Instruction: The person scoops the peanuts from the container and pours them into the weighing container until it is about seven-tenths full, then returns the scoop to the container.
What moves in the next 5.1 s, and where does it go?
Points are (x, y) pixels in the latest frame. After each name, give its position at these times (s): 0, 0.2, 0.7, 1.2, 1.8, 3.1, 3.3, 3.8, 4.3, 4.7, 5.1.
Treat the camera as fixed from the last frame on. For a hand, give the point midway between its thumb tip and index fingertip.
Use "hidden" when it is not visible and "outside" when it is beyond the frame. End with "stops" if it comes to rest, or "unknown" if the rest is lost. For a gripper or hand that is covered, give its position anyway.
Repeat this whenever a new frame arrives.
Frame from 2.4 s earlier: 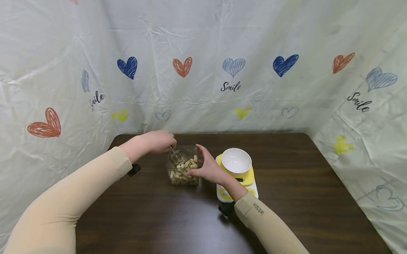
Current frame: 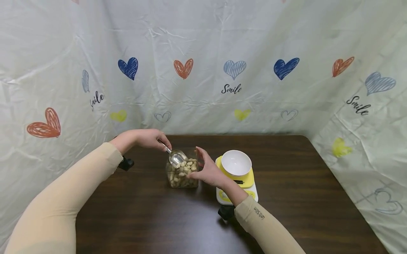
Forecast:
metal scoop: (176, 157) (176, 156) (176, 156) (176, 155) (176, 154) (171, 152) (171, 151) (172, 151) (173, 150) (177, 148) (193, 145)
small scoopful of peanuts: hidden hidden hidden hidden (189, 163) (183, 160) (182, 159) (184, 156) (185, 156) (190, 155) (205, 152)
left hand: (173, 150) (173, 150) (173, 149) (172, 148) (171, 147) (165, 147) (164, 147) (164, 148) (165, 147) (170, 145) (186, 142)
right hand: (196, 161) (197, 161) (196, 160) (197, 161) (198, 160) (242, 155) (249, 157) unknown

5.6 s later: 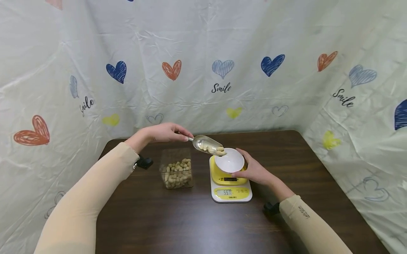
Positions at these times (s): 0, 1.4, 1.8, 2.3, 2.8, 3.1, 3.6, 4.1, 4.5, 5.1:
metal scoop: (203, 143) (211, 146) (205, 140) (183, 139) (167, 143) (163, 149) (164, 155) (168, 156) stops
small scoopful of peanuts: (215, 150) (228, 165) stops
left hand: (196, 139) (206, 139) (198, 134) (175, 137) (158, 140) (153, 145) (158, 149) (167, 148) (167, 149) (170, 150)
right hand: (240, 162) (240, 162) (240, 161) (242, 156) (223, 156) (201, 160) (191, 160) stops

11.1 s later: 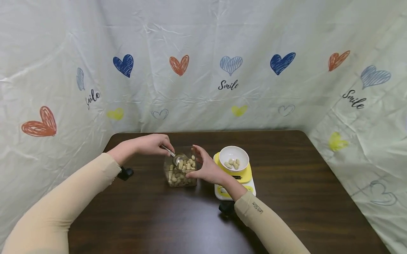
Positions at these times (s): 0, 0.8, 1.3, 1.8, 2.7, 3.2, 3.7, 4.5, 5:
metal scoop: (178, 159) (177, 158) (175, 156) (174, 154) (167, 152) stops
large scoopful of peanuts: hidden (186, 165) (184, 162) (182, 159) (177, 157) (177, 157) (176, 157) (175, 156) (175, 153)
left hand: (177, 154) (173, 153) (169, 151) (168, 148) (160, 147) stops
right hand: (195, 159) (195, 159) (196, 159) (195, 158) (196, 158) (197, 158) (202, 157) (249, 153) (249, 160)

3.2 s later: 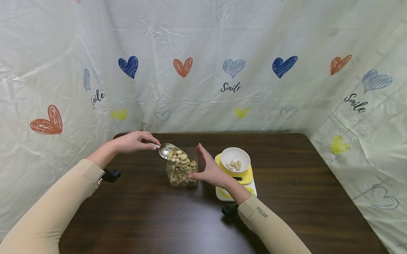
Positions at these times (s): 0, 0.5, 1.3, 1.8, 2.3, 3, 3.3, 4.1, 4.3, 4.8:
metal scoop: (169, 152) (168, 152) (167, 152) (169, 150) (179, 147) (210, 145) (218, 145) (224, 145) stops
large scoopful of peanuts: (179, 157) (178, 158) (177, 156) (177, 153) (188, 151) (218, 150) (226, 150) (230, 150) (228, 153) (235, 164)
left hand: (163, 148) (162, 148) (161, 149) (161, 148) (172, 145) (202, 141) (211, 140) (218, 139) stops
right hand: (199, 158) (204, 157) (251, 154) (250, 162) (248, 162) stops

